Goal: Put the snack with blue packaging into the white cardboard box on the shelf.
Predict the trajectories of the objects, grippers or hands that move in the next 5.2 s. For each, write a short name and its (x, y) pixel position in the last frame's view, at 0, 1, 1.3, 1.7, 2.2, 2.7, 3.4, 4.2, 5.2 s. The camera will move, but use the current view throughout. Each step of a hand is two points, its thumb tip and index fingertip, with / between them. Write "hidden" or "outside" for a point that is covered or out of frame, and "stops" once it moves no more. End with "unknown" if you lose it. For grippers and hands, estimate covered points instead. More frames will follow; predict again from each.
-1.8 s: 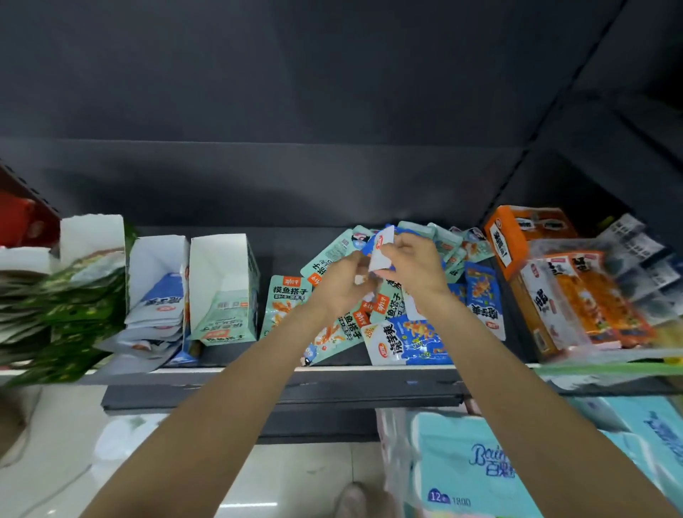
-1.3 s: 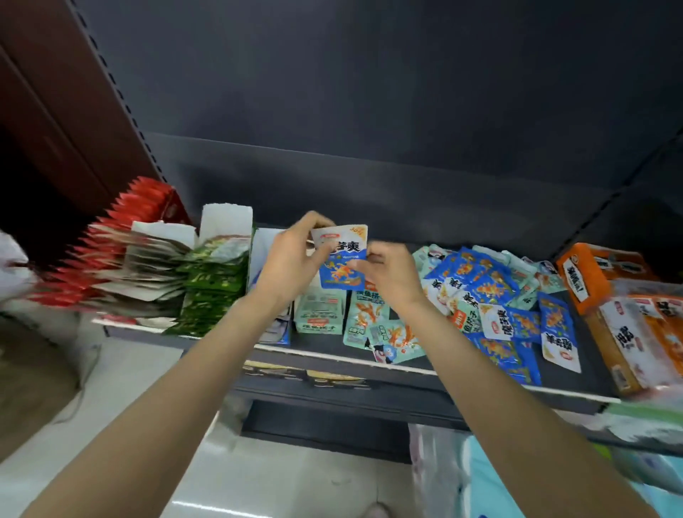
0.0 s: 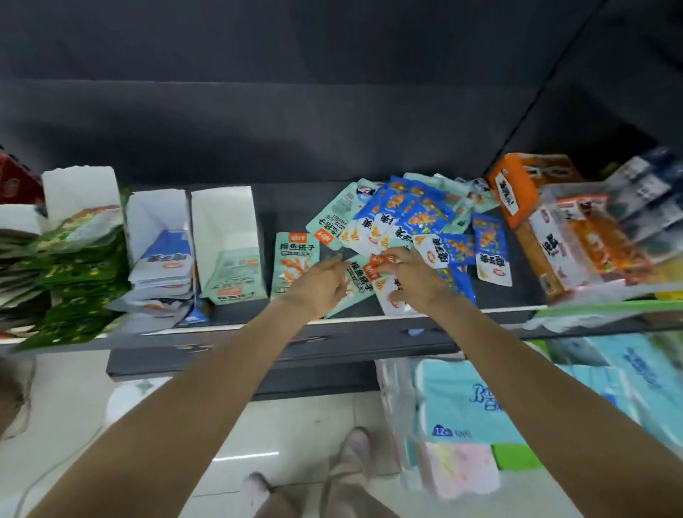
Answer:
blue snack packet: hidden (184, 194) (163, 251) (161, 253) (161, 253) (161, 253) (161, 253) hidden hidden
blue snack packet: hidden (445, 289) (445, 289) (445, 289) (445, 289) (403, 277) (139, 211) (158, 247) (158, 247)
left hand: (344, 283)/(350, 258) (116, 182)/(107, 156) (82, 243)/(101, 236) (204, 259)/(219, 234) (312, 289)/(352, 268) (352, 268)/(355, 243) (89, 193)/(90, 186) (293, 231)/(300, 220) (307, 175)/(304, 179)
right hand: (390, 297)/(377, 267) (186, 207)/(188, 212) (160, 257)/(162, 248) (281, 267)/(272, 238) (397, 281)/(378, 262) (386, 243)/(386, 243) (157, 210)/(152, 218) (339, 228)/(330, 217) (332, 170)/(328, 165)

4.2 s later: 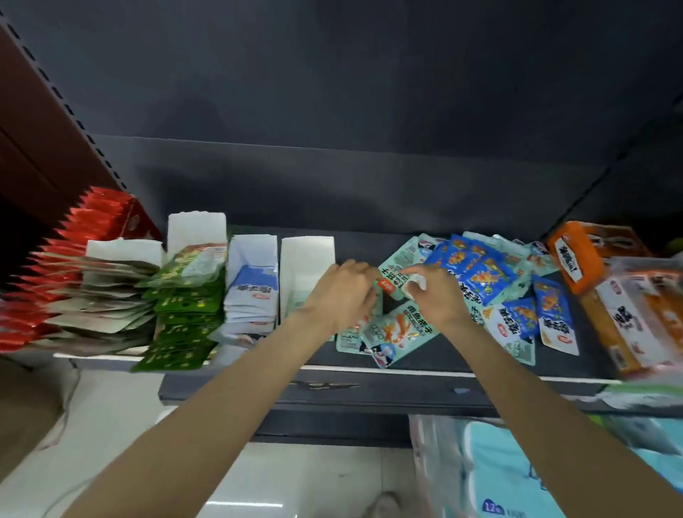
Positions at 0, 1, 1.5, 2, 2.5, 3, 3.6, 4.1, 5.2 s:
blue snack packet: hidden (404, 243) (245, 257) (248, 269) (251, 279) (251, 279) hidden hidden hidden
blue snack packet: hidden hidden hidden hidden (455, 271) (462, 275) (324, 242) (250, 282) (252, 279)
blue snack packet: hidden hidden hidden hidden hidden hidden hidden (421, 281) (457, 276)
left hand: (373, 282)/(377, 271) (395, 235)/(391, 237) (221, 244)/(217, 217) (272, 278)/(285, 261) (414, 306)/(422, 272) (423, 304)/(423, 278) (309, 230)/(300, 238) (228, 281)/(237, 273) (409, 309)/(413, 274)
right hand: (411, 282)/(402, 270) (419, 232)/(416, 227) (256, 255)/(250, 270) (320, 287)/(304, 273) (466, 294)/(459, 258) (480, 267)/(452, 254) (341, 230)/(336, 227) (263, 282)/(251, 274) (459, 269)/(436, 249)

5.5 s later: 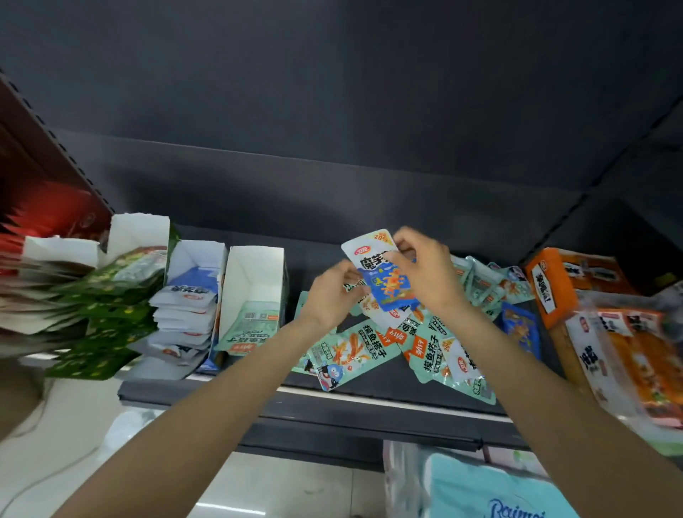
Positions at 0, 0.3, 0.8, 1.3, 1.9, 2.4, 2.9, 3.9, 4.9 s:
blue snack packet: (381, 269) (268, 247) (181, 294) (189, 287) (189, 287) (189, 287) hidden hidden hidden
blue snack packet: hidden hidden (406, 288) (406, 288) (394, 298) (329, 258) (182, 264) (189, 283) hidden
blue snack packet: hidden hidden hidden hidden hidden (378, 302) (378, 302) (397, 290) (245, 237)
left hand: (367, 285)/(362, 274) (250, 247)/(246, 250) (153, 287)/(169, 288) (307, 301)/(322, 275) (358, 346)/(358, 298) (298, 257)/(294, 260) (125, 254)/(128, 248) (346, 348)/(342, 288) (228, 248)/(224, 245)
right hand: (388, 250)/(394, 253) (286, 240)/(286, 253) (192, 299)/(184, 286) (351, 301)/(350, 278) (400, 304)/(393, 276) (337, 248)/(346, 255) (174, 260)/(175, 282) (393, 312)/(382, 268) (258, 241)/(252, 235)

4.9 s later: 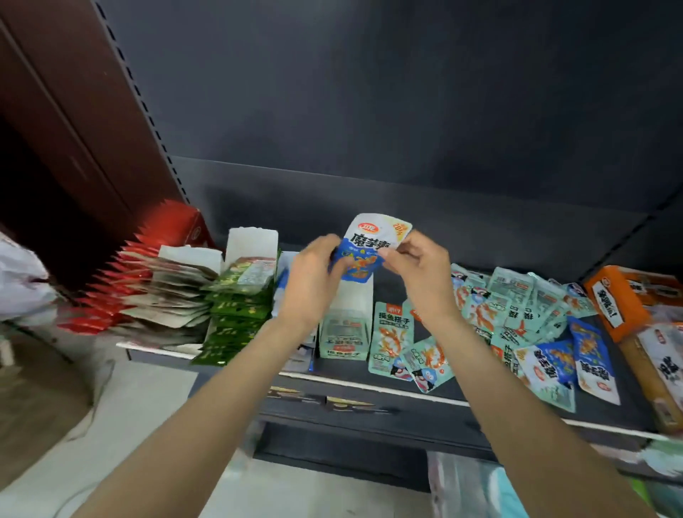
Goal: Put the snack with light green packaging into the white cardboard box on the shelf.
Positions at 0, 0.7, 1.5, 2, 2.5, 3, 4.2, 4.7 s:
blue snack packet: (368, 247) (306, 290) (306, 290) (306, 290) (306, 290) hidden hidden hidden
blue snack packet: (547, 361) (547, 361) (547, 361) (556, 377) (512, 321) (344, 243) (287, 288) (287, 288)
blue snack packet: (593, 360) (593, 360) (593, 360) (593, 360) (593, 360) (593, 360) (593, 360) (568, 355)
left hand: (349, 257)/(343, 254) (318, 297)/(317, 270) (473, 380)/(487, 321) (487, 367)/(490, 316) (492, 344)/(490, 315) (327, 243)/(324, 238) (516, 359)/(512, 312) (524, 373)/(511, 315)
right hand: (380, 250)/(380, 245) (357, 296)/(339, 281) (547, 363)/(523, 333) (546, 346)/(527, 333) (524, 294)/(533, 297) (358, 249)/(368, 271) (550, 364)/(571, 343) (567, 360)/(589, 340)

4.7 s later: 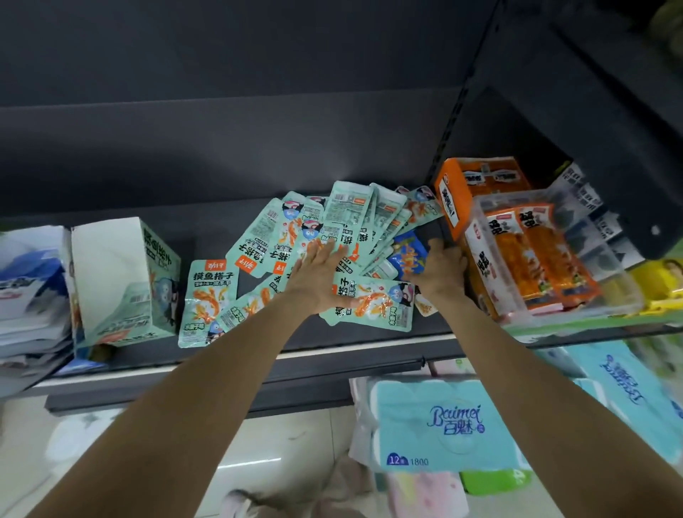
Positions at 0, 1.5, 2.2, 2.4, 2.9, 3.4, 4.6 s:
blue snack packet: (414, 267) (1, 286) (11, 281) stops
light green snack packet: (208, 301) (208, 301) (208, 301) (212, 294) (184, 265) (100, 286) (132, 308)
left hand: (357, 302)/(345, 241) outside (214, 309)/(209, 277) (238, 306)/(197, 268) (171, 248)/(172, 245) (26, 273)/(37, 263) (230, 288)/(227, 286)
right hand: (405, 275)/(429, 248) outside (245, 325)/(261, 263) (266, 331)/(273, 261) (184, 268)/(193, 246) (102, 285)/(113, 273) (262, 297)/(288, 248)

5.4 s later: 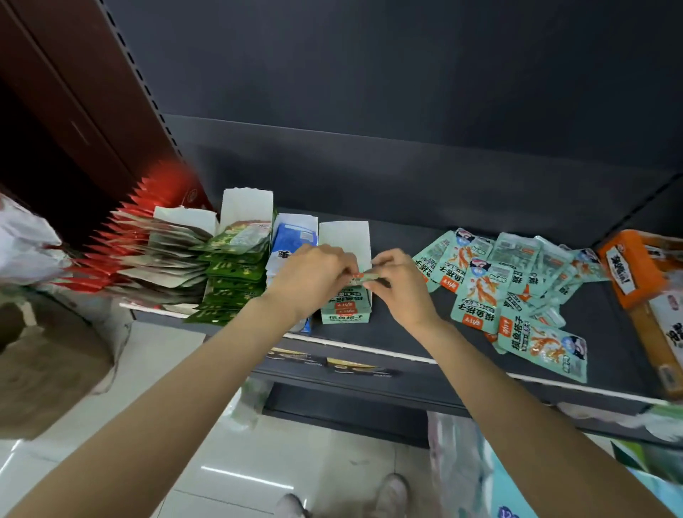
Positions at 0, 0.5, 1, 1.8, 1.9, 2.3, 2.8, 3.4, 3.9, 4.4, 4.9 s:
light green snack packet: (363, 279) (345, 284) (345, 284) (345, 284) (345, 284) (345, 284) hidden hidden hidden hidden hidden
light green snack packet: (432, 260) (432, 260) (432, 260) (377, 233) (370, 238) (350, 249) (346, 290) (346, 290) (346, 290) (346, 290) hidden
light green snack packet: (481, 295) (481, 295) (481, 295) (481, 295) (481, 295) (481, 295) (481, 295) (481, 295) (478, 262) (379, 244) (335, 288)
left hand: (352, 267)/(359, 264) (413, 283)/(422, 272) (423, 274)/(402, 261) (355, 210)/(340, 211) (354, 243)/(344, 216) (321, 244)/(325, 241) (370, 273)/(371, 263) (460, 313)/(454, 277) (472, 263)/(475, 203) (326, 235)/(320, 207) (318, 245)/(319, 238)
right hand: (365, 282)/(364, 269) (441, 292)/(438, 271) (460, 302)/(471, 268) (396, 246)/(393, 252) (387, 247)/(389, 264) (363, 256)/(357, 247) (382, 300)/(377, 276) (477, 307)/(506, 273) (492, 274)/(499, 277) (398, 233)/(393, 231) (334, 292)/(333, 278)

